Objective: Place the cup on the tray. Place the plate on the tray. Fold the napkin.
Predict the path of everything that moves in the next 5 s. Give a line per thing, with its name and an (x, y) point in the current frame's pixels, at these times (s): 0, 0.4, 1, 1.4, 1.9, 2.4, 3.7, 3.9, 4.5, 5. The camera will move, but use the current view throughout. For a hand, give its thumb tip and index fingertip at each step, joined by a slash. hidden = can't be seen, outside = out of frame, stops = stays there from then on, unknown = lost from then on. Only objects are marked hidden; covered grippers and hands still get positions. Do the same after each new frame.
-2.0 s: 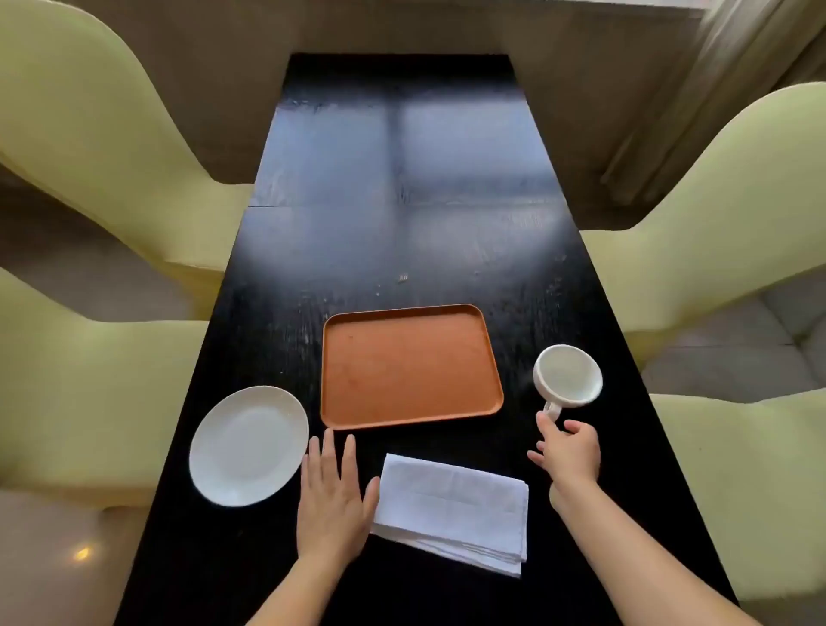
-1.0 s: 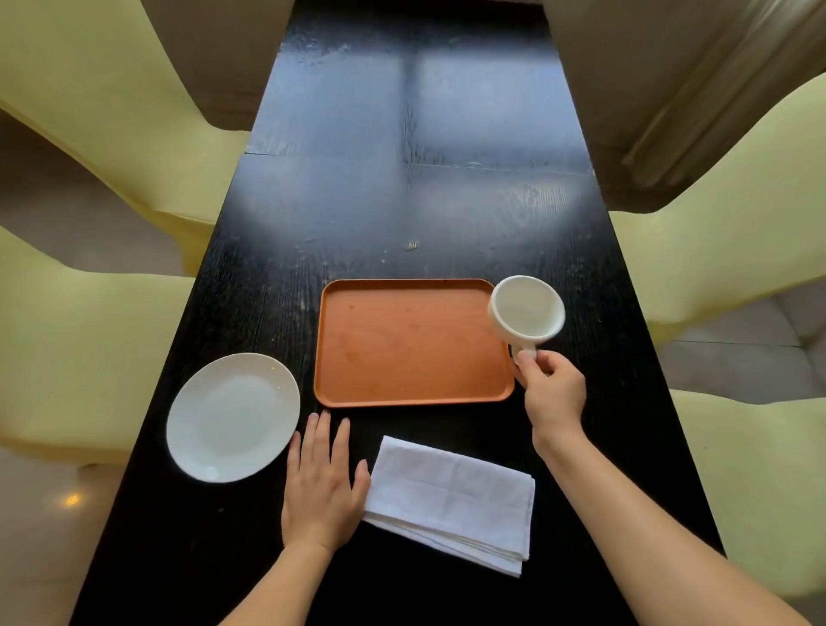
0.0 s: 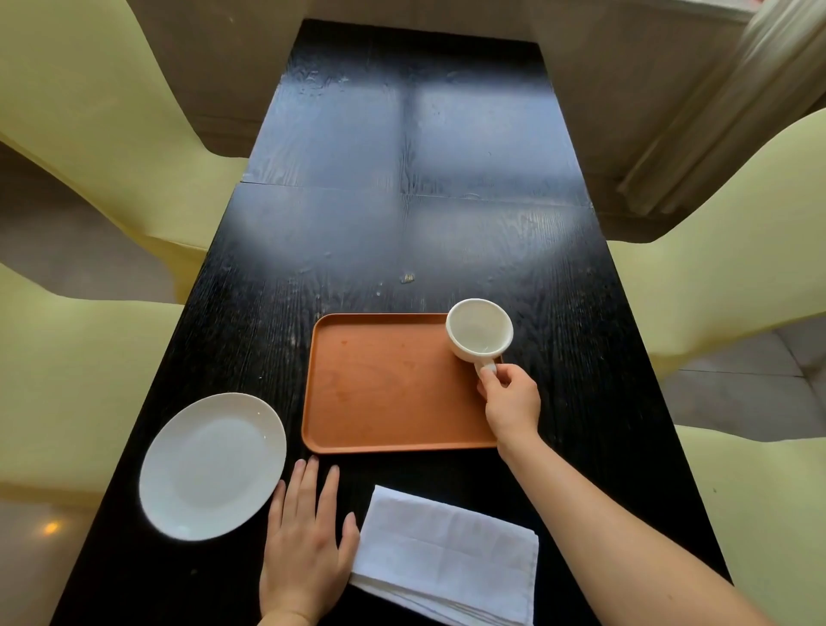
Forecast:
white plate: (213, 466) (213, 466) (213, 466) (206, 466) (329, 374) (353, 357) stops
white cloth napkin: (447, 556) (447, 556) (447, 556) (447, 556) (447, 556) (447, 556) (447, 555) (448, 545) (462, 542) (501, 535)
left hand: (346, 520)/(330, 475) (347, 522)/(331, 476) (333, 564)/(325, 510) (333, 573)/(327, 510) (331, 575)/(325, 517) (331, 572)/(326, 513) (388, 547)/(366, 542) (386, 553)/(374, 556) (413, 571)/(411, 539) (537, 594)/(544, 571)
right hand: (488, 366)/(482, 372) (464, 405)/(470, 393) (286, 450)/(298, 464) (281, 455)/(275, 455) (385, 392)/(382, 392) (402, 375)/(401, 373) (504, 538)/(502, 539) (495, 522)/(498, 493) (467, 596)/(466, 547) (514, 544)/(522, 565)

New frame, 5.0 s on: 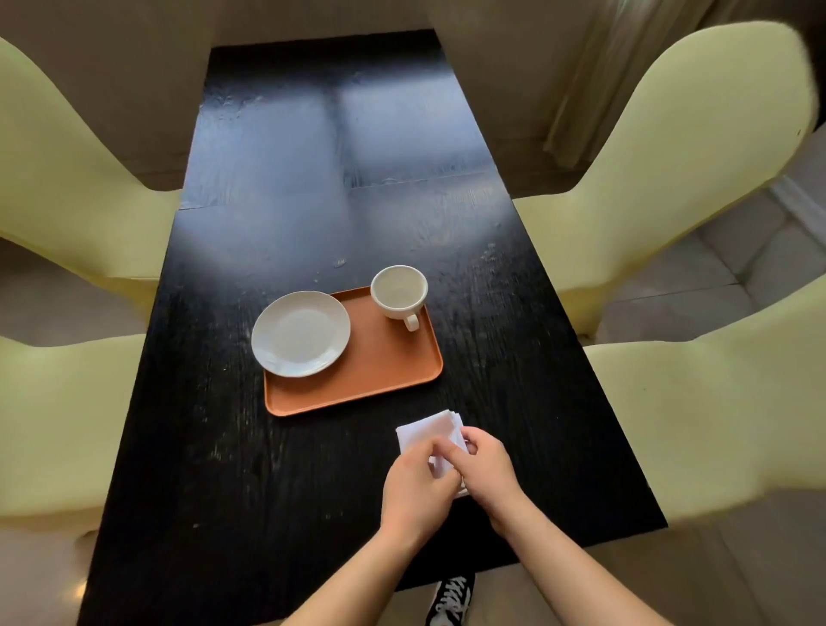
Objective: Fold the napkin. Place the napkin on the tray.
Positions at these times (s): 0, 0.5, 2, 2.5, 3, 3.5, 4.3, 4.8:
white cloth napkin: (432, 441) (447, 452) (417, 463) (417, 443) (377, 360) (375, 359) (376, 351) (376, 351)
left hand: (452, 470)/(459, 454) (436, 491)/(430, 444) (352, 468)/(338, 430) (346, 476)/(336, 436) (339, 476)/(329, 438) (339, 478)/(330, 438) (266, 391)/(263, 379) (271, 398)/(279, 389)
right hand: (435, 441)/(444, 455) (467, 445)/(469, 437) (440, 450)/(442, 452) (446, 432)/(460, 414) (408, 346)/(415, 338) (407, 346)/(414, 335) (428, 340)/(433, 330) (430, 339)/(441, 326)

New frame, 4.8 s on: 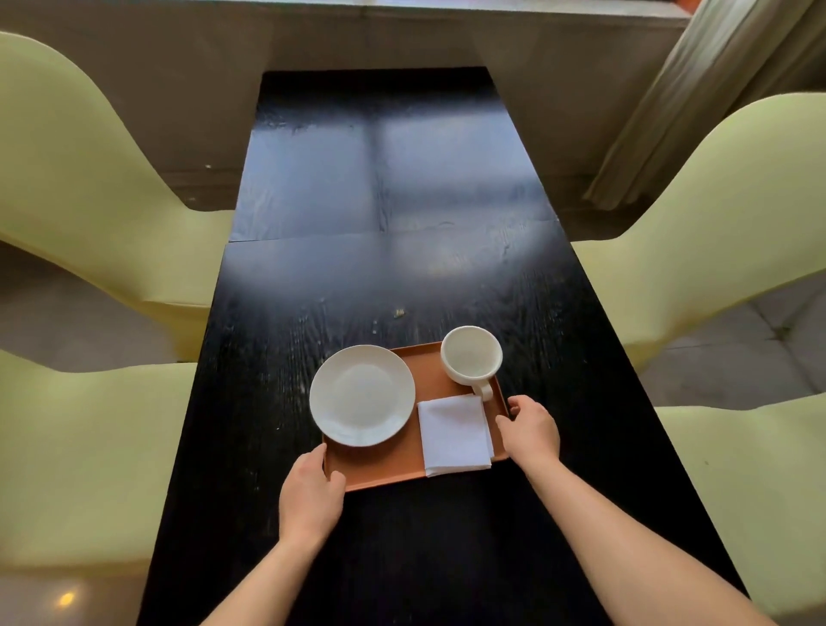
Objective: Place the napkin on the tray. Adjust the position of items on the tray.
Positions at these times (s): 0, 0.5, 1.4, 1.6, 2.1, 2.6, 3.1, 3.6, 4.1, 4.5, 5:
left hand: (334, 472)/(340, 460) (334, 471)/(341, 463) (335, 465)/(337, 464) (335, 465)/(337, 464) (335, 462)/(336, 463) (340, 435)/(333, 406) (344, 437)/(340, 407) (341, 435)/(334, 401) (434, 463)/(423, 441) (454, 463)/(438, 441) (431, 446)/(427, 428)
right hand: (505, 413)/(513, 396) (504, 409)/(503, 404) (481, 373)/(485, 390) (481, 374)/(485, 390) (486, 371)/(497, 373) (404, 391)/(400, 383) (413, 403)/(416, 391) (414, 404)/(411, 386) (481, 412)/(485, 398) (470, 411)/(481, 398) (478, 431)/(482, 426)

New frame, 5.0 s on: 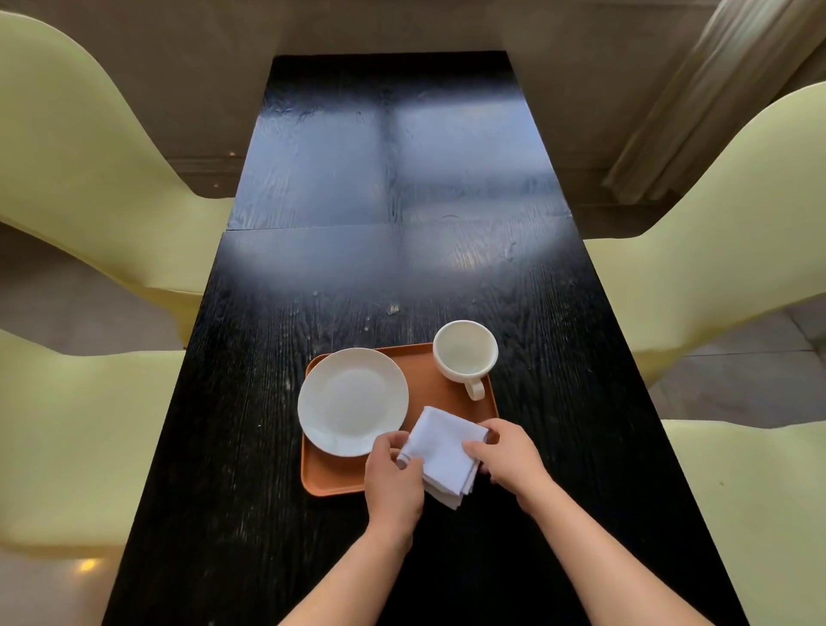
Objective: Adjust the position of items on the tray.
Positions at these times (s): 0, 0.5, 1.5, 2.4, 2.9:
white cloth napkin: (444, 453) (460, 442) (461, 425) (460, 427) (456, 431)
left hand: (412, 455)/(409, 436) (435, 441)/(409, 427) (455, 449)/(454, 420) (455, 460)/(470, 434) (457, 496)/(448, 441)
right hand: (466, 441)/(471, 436) (486, 436)/(492, 447) (478, 440)/(493, 410) (485, 434)/(493, 394) (488, 449)/(487, 420)

